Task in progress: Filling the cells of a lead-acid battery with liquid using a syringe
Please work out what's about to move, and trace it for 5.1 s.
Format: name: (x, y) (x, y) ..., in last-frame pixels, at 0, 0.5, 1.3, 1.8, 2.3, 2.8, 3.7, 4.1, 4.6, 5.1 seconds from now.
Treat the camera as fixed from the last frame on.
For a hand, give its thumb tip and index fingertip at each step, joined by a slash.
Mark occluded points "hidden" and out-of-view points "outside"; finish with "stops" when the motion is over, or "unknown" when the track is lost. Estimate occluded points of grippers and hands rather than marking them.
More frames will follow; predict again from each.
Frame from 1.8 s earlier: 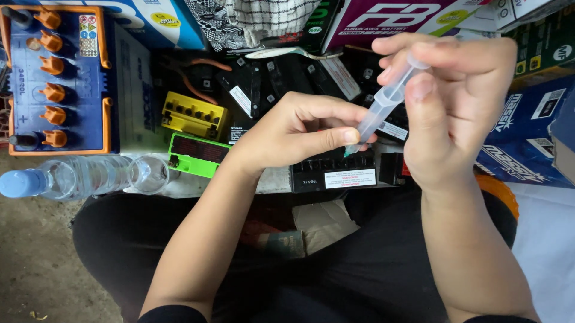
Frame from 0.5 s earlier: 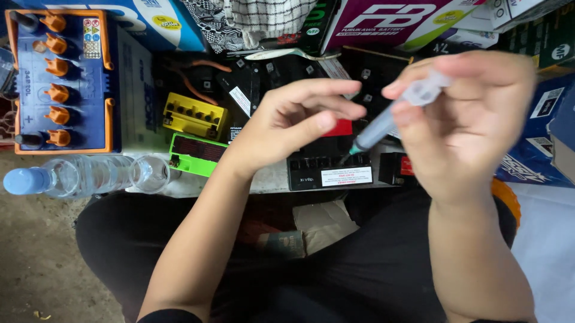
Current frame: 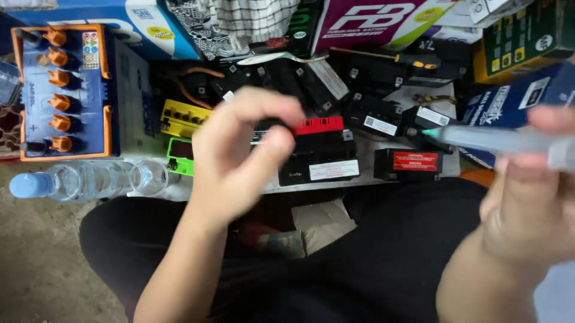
clear plastic syringe with green needle hub: (503, 141) (538, 225) (544, 269) (509, 266) (471, 246) (456, 241) (449, 238) (450, 237) (448, 235) (445, 233)
left hand: (288, 136)/(292, 113) (489, 309)/(509, 266) (520, 292)/(528, 289) (489, 270)/(493, 285) (448, 254)/(450, 266) (443, 251)/(443, 257) (440, 254)/(434, 255) stops
right hand: (535, 156)/(551, 137) (487, 253)/outside (490, 283)/(556, 291) (468, 276)/(521, 283) (475, 266)/(454, 248) (459, 254)/(441, 239) (437, 241)/(421, 232) (435, 240)/(421, 231) (434, 237)/(421, 230) (430, 236)/(419, 227)

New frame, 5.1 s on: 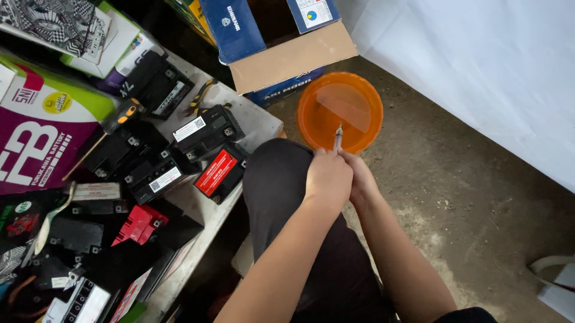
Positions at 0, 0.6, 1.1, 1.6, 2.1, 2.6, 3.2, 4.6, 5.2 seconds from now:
left hand: (338, 172)/(338, 177) (339, 175)/(337, 177) (339, 175)/(335, 179) (339, 180)/(336, 180) (339, 183)/(336, 179) (340, 181)/(337, 179) (340, 181)/(338, 181) (343, 185)/(338, 183) (346, 188)/(338, 183)

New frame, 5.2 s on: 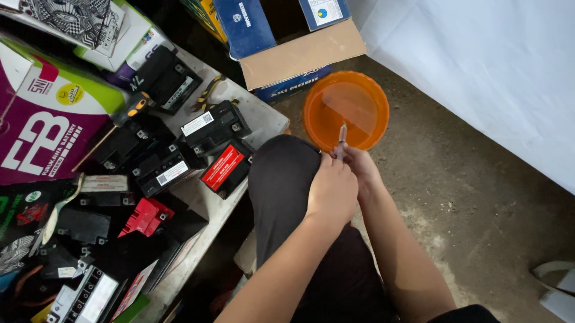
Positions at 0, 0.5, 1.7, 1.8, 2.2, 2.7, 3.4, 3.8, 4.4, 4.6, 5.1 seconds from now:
clear plastic syringe with green needle hub: (341, 144) (341, 144) (341, 145) (341, 145) (341, 143) (350, 140) (357, 137) (350, 133) (329, 151) (298, 154) (206, 186)
left hand: (348, 189)/(340, 183) (349, 188)/(342, 180) (347, 188)/(342, 185) (347, 187)/(341, 185) (348, 189)/(343, 188) (359, 177)/(354, 174) (363, 150)/(357, 135) (362, 145)/(355, 126) (339, 153)/(339, 150) (307, 152)/(302, 137) (194, 193)/(200, 165)
right hand: (345, 143)/(336, 148) (345, 141)/(336, 148) (347, 141)/(336, 148) (347, 141)/(337, 147) (346, 141)/(336, 148) (357, 152)/(347, 158) (357, 158)/(349, 149) (370, 145)/(374, 129) (347, 123)/(368, 74) (339, 130)/(341, 95) (279, 242)/(239, 176)

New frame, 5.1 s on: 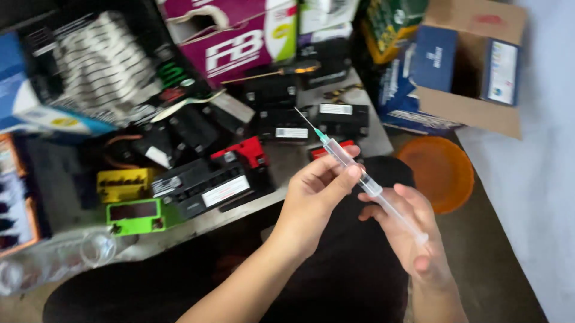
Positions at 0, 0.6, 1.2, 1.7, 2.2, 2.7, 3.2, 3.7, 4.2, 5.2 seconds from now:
clear plastic syringe with green needle hub: (359, 174) (306, 155) (308, 150) (320, 75) (292, 86) (286, 93) (289, 95) (291, 98) (286, 102) (284, 111)
left hand: (354, 174)/(359, 154) (287, 158)/(294, 150) (276, 153)/(297, 149) (284, 264)/(279, 257) (186, 216)/(149, 182) (231, 215)/(196, 166) stops
right hand: (421, 262)/(398, 187) (339, 186)/(432, 156) (323, 152)/(407, 132) (321, 62)/outside (294, 77)/(334, 21) (288, 89)/(309, 35) (288, 85)/(327, 21) (292, 88)/(340, 16) (284, 96)/(334, 20) (283, 103)/(344, 27)

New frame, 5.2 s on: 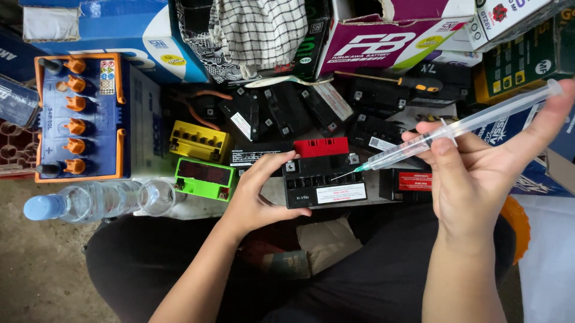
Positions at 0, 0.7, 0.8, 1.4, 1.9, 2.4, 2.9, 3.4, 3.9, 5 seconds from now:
clear plastic syringe with green needle hub: (422, 144) (422, 144) (421, 144) (421, 144) (421, 145) (422, 145) (438, 145) (433, 148) (431, 158) (430, 171)
right hand: (434, 139)/(556, 98) (435, 138)/(560, 103) (436, 138)/(560, 102) (434, 138)/(560, 103) (434, 140)/(558, 103) (437, 139)/(556, 104) (459, 138)/(568, 105) (454, 141)/(566, 109) (453, 155)/(561, 125) (446, 172)/(562, 149)

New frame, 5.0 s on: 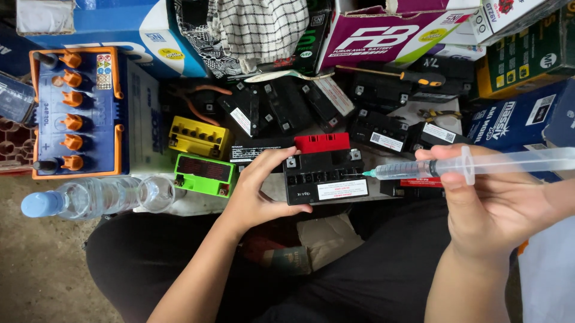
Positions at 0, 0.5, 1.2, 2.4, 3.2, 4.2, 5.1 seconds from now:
right hand: (450, 168)/(574, 145) (446, 167)/(574, 146) (450, 168)/outside (448, 170)/outside (450, 170)/outside (450, 169)/outside (449, 169)/(574, 143)

